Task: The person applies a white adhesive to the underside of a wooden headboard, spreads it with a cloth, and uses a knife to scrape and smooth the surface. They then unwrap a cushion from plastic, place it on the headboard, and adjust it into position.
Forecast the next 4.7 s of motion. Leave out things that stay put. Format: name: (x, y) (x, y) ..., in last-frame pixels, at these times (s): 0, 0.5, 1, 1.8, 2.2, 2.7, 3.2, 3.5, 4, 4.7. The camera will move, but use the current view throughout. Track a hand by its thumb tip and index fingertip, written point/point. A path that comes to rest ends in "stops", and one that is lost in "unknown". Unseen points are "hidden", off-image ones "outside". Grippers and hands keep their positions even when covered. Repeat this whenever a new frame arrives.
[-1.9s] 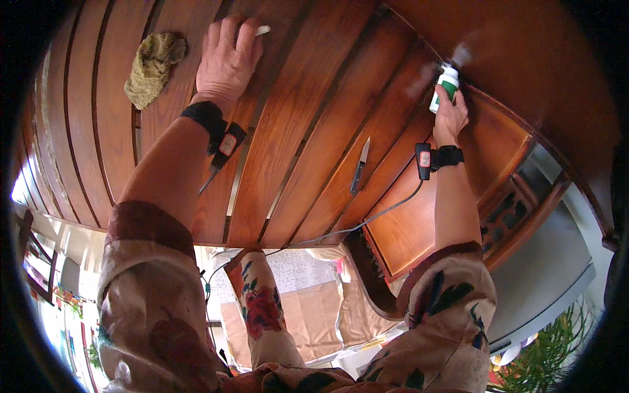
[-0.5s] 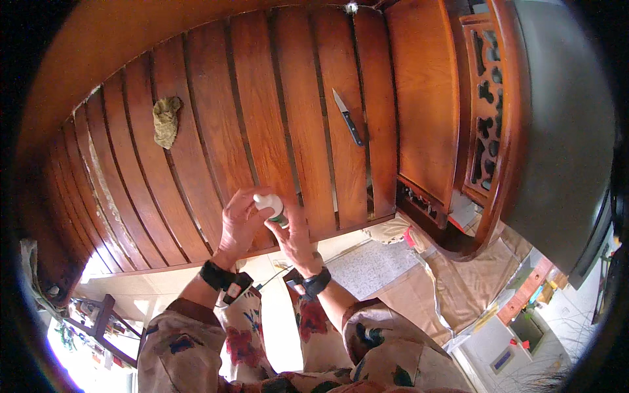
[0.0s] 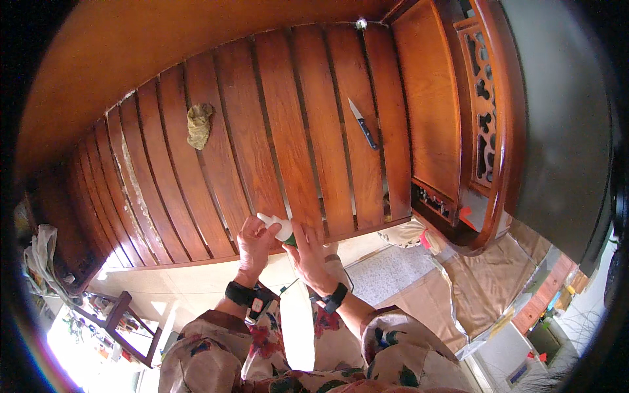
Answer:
white glue bottle with green label: (283, 231) (293, 253) (296, 231) (286, 223) (289, 238) (296, 241) (296, 234) (304, 246) (357, 200) (364, 160)
small white bottle cap: (263, 218) (274, 228) (270, 213) (262, 203) (265, 210) (273, 218) (274, 216) (288, 215) (372, 178) (359, 143)
crumpled olive cloth: (199, 125) (199, 125) (199, 125) (199, 125) (199, 125) (199, 125) (199, 125) (199, 125) (199, 125) (248, 249)
small knife with dark handle: (363, 124) (363, 124) (363, 124) (363, 124) (363, 124) (363, 124) (363, 124) (363, 124) (363, 124) (373, 146)
left hand: (277, 226)/(274, 222) (281, 242)/(286, 229) (279, 224)/(283, 210) (266, 213)/(275, 203) (268, 223)/(280, 209) (274, 229)/(266, 199) (284, 227)/(273, 199) (290, 228)/(297, 206) (210, 130)/(198, 108) (246, 253)/(243, 241)
right hand: (286, 245)/(294, 220) (299, 256)/(287, 242) (295, 243)/(298, 217) (285, 232)/(289, 209) (289, 240)/(283, 224) (294, 247)/(292, 226) (296, 241)/(294, 222) (313, 236)/(288, 247) (350, 205)/(360, 181) (357, 169)/(371, 162)

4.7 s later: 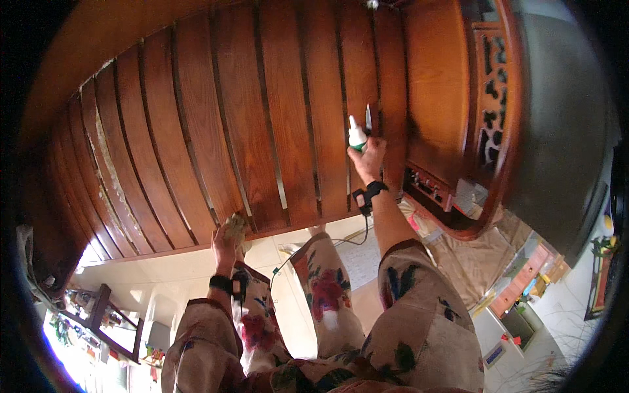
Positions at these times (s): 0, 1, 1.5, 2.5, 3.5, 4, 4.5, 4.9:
white glue bottle with green label: (358, 140) outside outside hidden hidden (69, 330) (77, 332) (78, 333)
small white bottle cap: (353, 122) outside outside hidden hidden (67, 326) (77, 331) (77, 331)
crumpled olive cloth: (234, 232) (187, 338) (197, 372) outside (147, 386) (125, 378) (113, 369) (110, 364)
small knife with dark handle: (369, 126) (385, 374) outside hidden hidden hidden (73, 319) (74, 319)
left hand: (232, 236)/(228, 223) (188, 339)/(178, 332) (200, 380)/(198, 375) outside (152, 391)/(149, 385) (133, 383)/(130, 377) (122, 374)/(119, 367) (112, 364)/(114, 362)
right hand: (350, 148)/(365, 142) (349, 380)/(363, 352) outside unknown

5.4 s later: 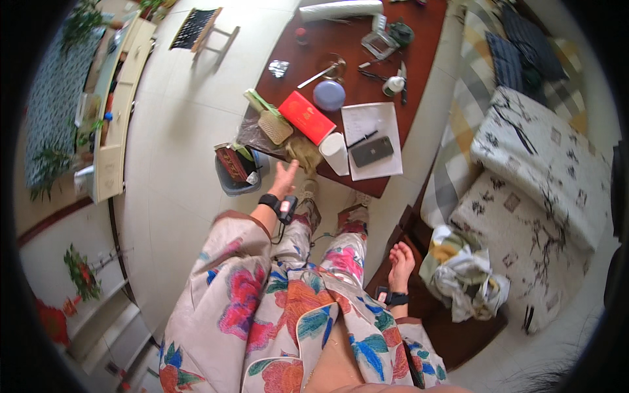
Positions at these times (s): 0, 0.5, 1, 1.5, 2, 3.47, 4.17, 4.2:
left hand: (294, 162)/(282, 161) (255, 199)/(255, 198) (322, 242)/(327, 234) (368, 284)/(368, 281) (356, 340)/(356, 337) (287, 353)/(287, 348) (251, 350)/(249, 338) (252, 349)/(247, 338)
right hand: (398, 249)/(400, 243) (360, 340)/(366, 337) (273, 357)/(276, 355) (214, 322)/(216, 322) (216, 331)/(218, 327) (244, 377)/(242, 374) (257, 376)/(251, 380) (257, 376)/(250, 379)

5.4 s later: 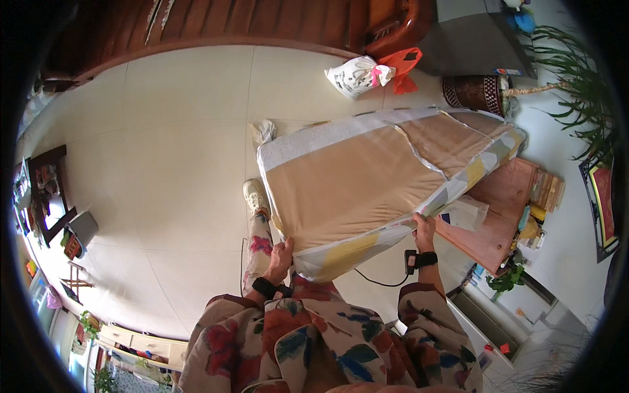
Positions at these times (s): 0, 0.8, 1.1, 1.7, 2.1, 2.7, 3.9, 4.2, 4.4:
long patterned cushion with tan underside: (378, 182) (379, 179) (391, 172) (403, 170) (407, 158) (427, 163) (424, 164) stops
left hand: (290, 238)/(293, 250) (279, 241)/(283, 239) (263, 257)/(274, 248) (261, 254)/(262, 239) (303, 261)/(282, 259) (333, 256)/(318, 264) (329, 257)/(323, 257) stops
right hand: (415, 213)/(415, 214) (408, 209)/(409, 211) (400, 208)/(396, 211) (424, 216)/(418, 218) (482, 182)/(485, 176) (495, 137)/(494, 135) stops

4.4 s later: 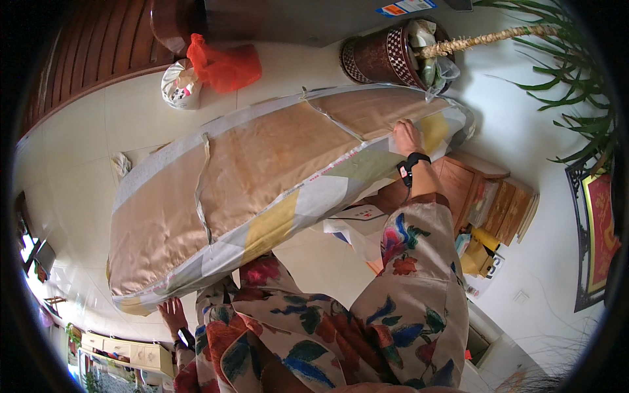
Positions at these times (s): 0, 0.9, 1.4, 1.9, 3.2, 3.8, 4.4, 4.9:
long patterned cushion with tan underside: (273, 185) (268, 191) (257, 185) (257, 195) (231, 199) (255, 181) (268, 181) (259, 182)
left hand: (155, 303)/(164, 299) (156, 300)/(161, 294) (156, 293)/(161, 289) (152, 293)/(159, 287) (182, 255)/(168, 247) (303, 164)/(305, 145) (260, 147)/(256, 133) (205, 168)/(205, 157)
right hand: (397, 129)/(398, 128) (403, 157)/(405, 166) (358, 272)/(362, 255) (309, 220)/(311, 213) (328, 194)/(317, 175) (327, 200)/(321, 183) (327, 203)/(321, 190) (327, 203)/(322, 190)

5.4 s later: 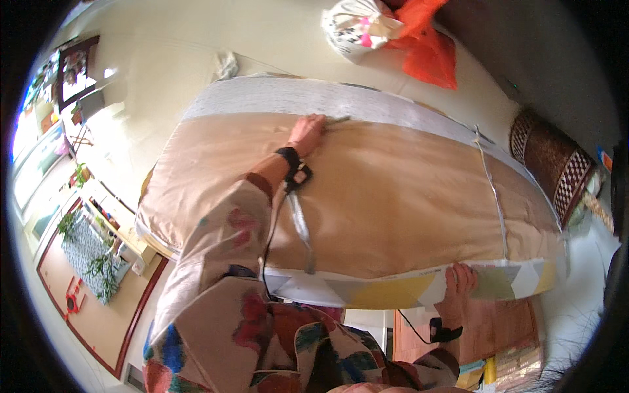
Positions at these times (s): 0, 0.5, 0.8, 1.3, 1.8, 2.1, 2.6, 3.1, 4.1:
long patterned cushion with tan underside: (354, 201) (319, 198) (321, 198) (322, 194) (317, 190) (312, 196) (286, 203) (284, 221) (288, 235)
left hand: (322, 128)/(323, 126) (328, 117)/(328, 112) (331, 111)/(331, 107) (305, 124)/(312, 114) (300, 109)/(299, 110) (298, 107)/(299, 106) (230, 275)/(227, 256) (208, 260)/(195, 246) (182, 230)/(175, 228)

